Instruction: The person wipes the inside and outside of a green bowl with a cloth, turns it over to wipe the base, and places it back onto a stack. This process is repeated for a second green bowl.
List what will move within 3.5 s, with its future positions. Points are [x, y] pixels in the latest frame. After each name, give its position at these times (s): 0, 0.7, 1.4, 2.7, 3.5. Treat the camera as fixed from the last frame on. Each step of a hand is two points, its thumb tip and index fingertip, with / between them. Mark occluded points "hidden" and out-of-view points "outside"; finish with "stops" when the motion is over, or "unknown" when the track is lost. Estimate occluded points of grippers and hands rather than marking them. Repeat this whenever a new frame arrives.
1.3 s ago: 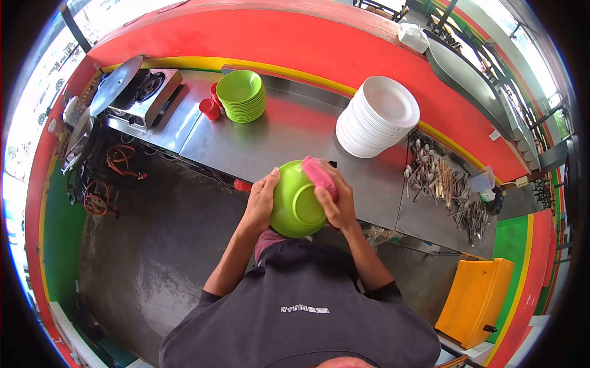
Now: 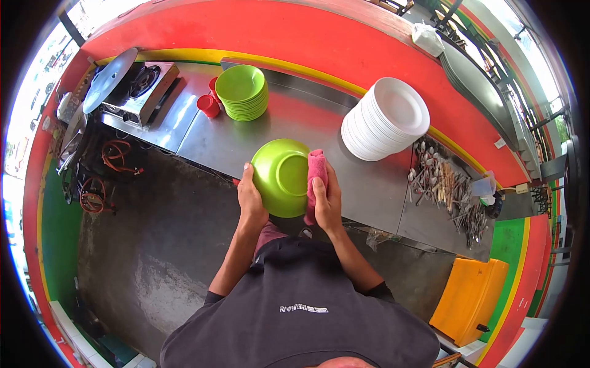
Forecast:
green plastic bowl: [282, 178] [230, 134] [225, 116] [240, 85] [252, 88]
pink cloth: [316, 180] [257, 143] [250, 119] [250, 113] [247, 120]
left hand: [248, 163]/[270, 160] [189, 117]/[207, 128] [193, 102]/[206, 98] [220, 79]/[219, 72] [222, 78]/[236, 82]
right hand: [315, 179]/[319, 157] [268, 113]/[264, 115] [255, 98]/[251, 102] [262, 94]/[262, 101] [270, 95]/[259, 99]

